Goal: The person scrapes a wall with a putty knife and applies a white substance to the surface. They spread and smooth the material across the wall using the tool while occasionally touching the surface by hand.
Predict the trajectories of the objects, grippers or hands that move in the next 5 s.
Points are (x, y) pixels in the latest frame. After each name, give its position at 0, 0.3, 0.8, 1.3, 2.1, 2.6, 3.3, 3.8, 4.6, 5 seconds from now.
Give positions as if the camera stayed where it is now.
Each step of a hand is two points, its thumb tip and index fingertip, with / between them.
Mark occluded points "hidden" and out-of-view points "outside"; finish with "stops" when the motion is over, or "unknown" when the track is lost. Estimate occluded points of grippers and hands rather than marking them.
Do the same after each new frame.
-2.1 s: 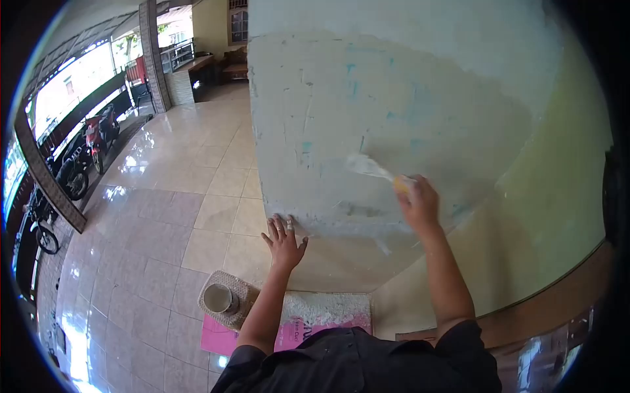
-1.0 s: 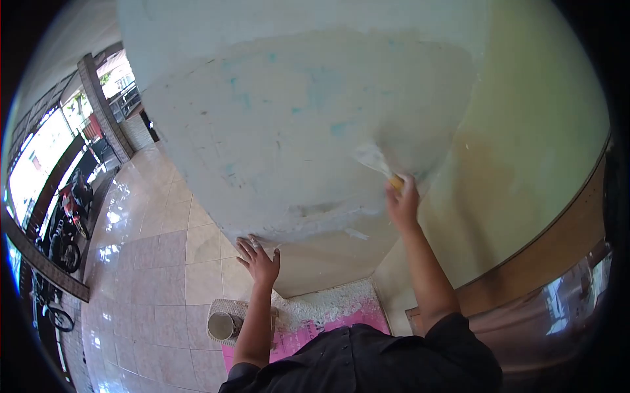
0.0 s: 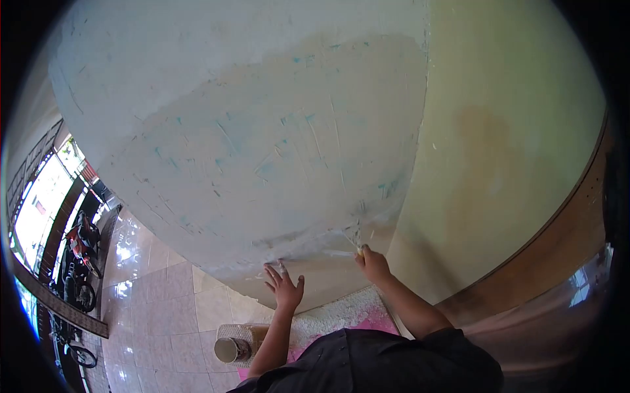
putty knife with yellow handle: (356, 244) (356, 201) (384, 205) (392, 204) (393, 199) (400, 201) (395, 218) (383, 216) (398, 218) (394, 239)
right hand: (354, 252)/(363, 249) (351, 216)/(360, 215) (379, 219)/(386, 216) (386, 215)/(393, 216) (388, 214)/(392, 211) (399, 214)/(402, 210) (393, 231)/(399, 223) (384, 231)/(388, 225) (397, 233)/(400, 231) (394, 249)/(398, 247)

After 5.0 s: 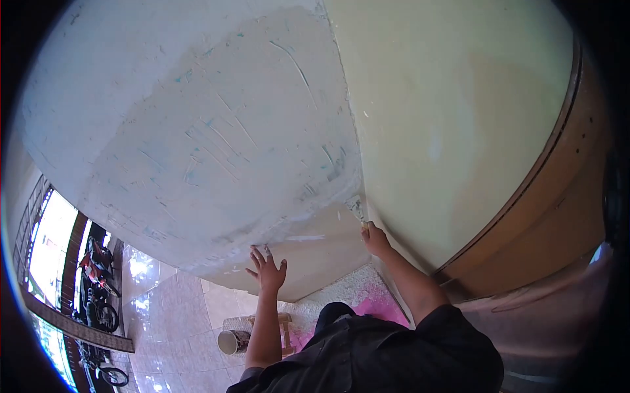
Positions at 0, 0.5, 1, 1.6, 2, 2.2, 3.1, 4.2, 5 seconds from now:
putty knife with yellow handle: (360, 218) (358, 210) (347, 192) (357, 196) (355, 202) (347, 177) (358, 205) (355, 199) (297, 192)
right hand: (361, 229)/(367, 226) (359, 224)/(365, 220) (353, 203)/(357, 199) (357, 208)/(361, 207) (356, 211)/(360, 209) (348, 189)/(352, 187) (360, 210)/(364, 211) (360, 211)/(363, 208) (295, 212)/(303, 199)

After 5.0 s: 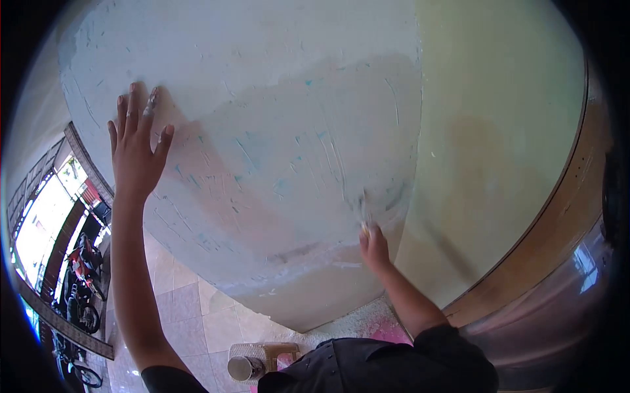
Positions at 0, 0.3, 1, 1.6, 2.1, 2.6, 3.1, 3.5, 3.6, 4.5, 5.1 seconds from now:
putty knife with yellow handle: (363, 216) (334, 149) (347, 191) (322, 203) (307, 189) (277, 186) (305, 234) (290, 249) (296, 271) (283, 212) (266, 216)
left hand: (167, 125)/(154, 93) (171, 130)/(155, 96) (163, 139)/(151, 105) (163, 144)/(149, 109) (165, 144)/(149, 109) (162, 148)/(148, 114) unknown
right hand: (360, 235)/(368, 223) (335, 174)/(343, 155) (344, 209)/(351, 199) (315, 228)/(325, 217) (303, 215)/(313, 200) (282, 217)/(290, 200) (304, 254)/(309, 240) (289, 268)/(295, 258) (299, 284)/(301, 273) (282, 238)/(288, 223) (269, 243)/(275, 225)

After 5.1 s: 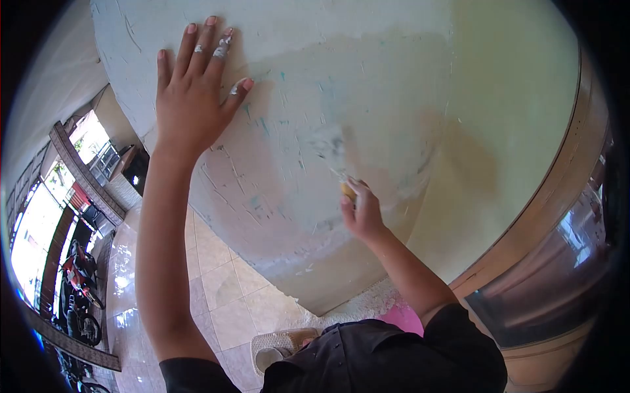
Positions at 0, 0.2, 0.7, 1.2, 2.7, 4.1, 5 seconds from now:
putty knife with yellow handle: (338, 169) (332, 214) (308, 180) (326, 234) (340, 269) (383, 191) (411, 202)
left hand: (246, 77)/(230, 33) (241, 79)/(228, 36) (242, 83)/(221, 36) (221, 109)/(209, 64) (289, 302)/(265, 288) unknown
right hand: (343, 198)/(348, 177) (333, 234)/(335, 221) (318, 214)/(319, 196) (332, 253)/(332, 238) (348, 282)/(348, 274) (383, 207)/(388, 201) (415, 214)/(418, 210)

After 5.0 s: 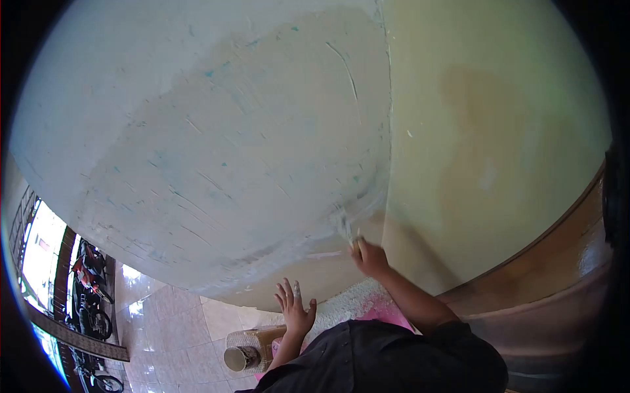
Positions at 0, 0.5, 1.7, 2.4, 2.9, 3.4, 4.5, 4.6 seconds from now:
putty knife with yellow handle: (348, 234) (367, 234) (372, 237) (372, 248) (328, 244) (366, 122) (322, 220) (304, 238)
right hand: (350, 250)/(357, 242) (366, 248)/(373, 241) (372, 251)/(378, 247) (372, 264)/(378, 256) (344, 257)/(338, 251) (379, 154)/(383, 141) (348, 220)/(337, 225) (327, 236)/(318, 230)

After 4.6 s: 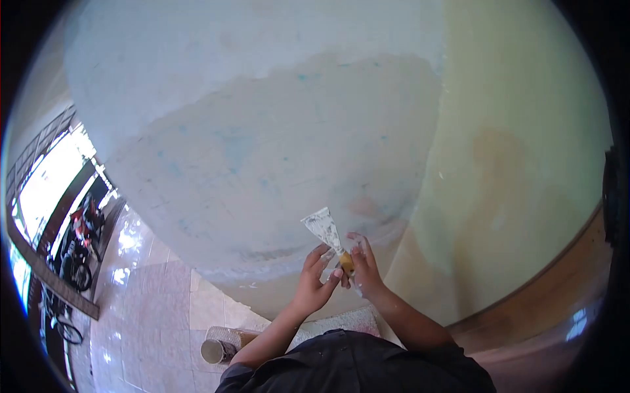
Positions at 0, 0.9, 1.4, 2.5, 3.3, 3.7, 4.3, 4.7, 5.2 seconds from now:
putty knife with yellow handle: (334, 244) (153, 249) (138, 212) (171, 256) (114, 181) (143, 236) (210, 272) (156, 243) (140, 219)
left hand: (339, 273)/(337, 254) (153, 267)/(158, 264) (138, 229)/(147, 228) (173, 272)/(170, 264) (120, 207)/(114, 194) (147, 251)/(147, 242) (207, 283)/(217, 287) (147, 262)/(169, 261) (142, 240)/(147, 235)
right hand: (356, 246)/(346, 241) (170, 104)/(161, 79) (169, 20)/outside (159, 22)/outside unknown

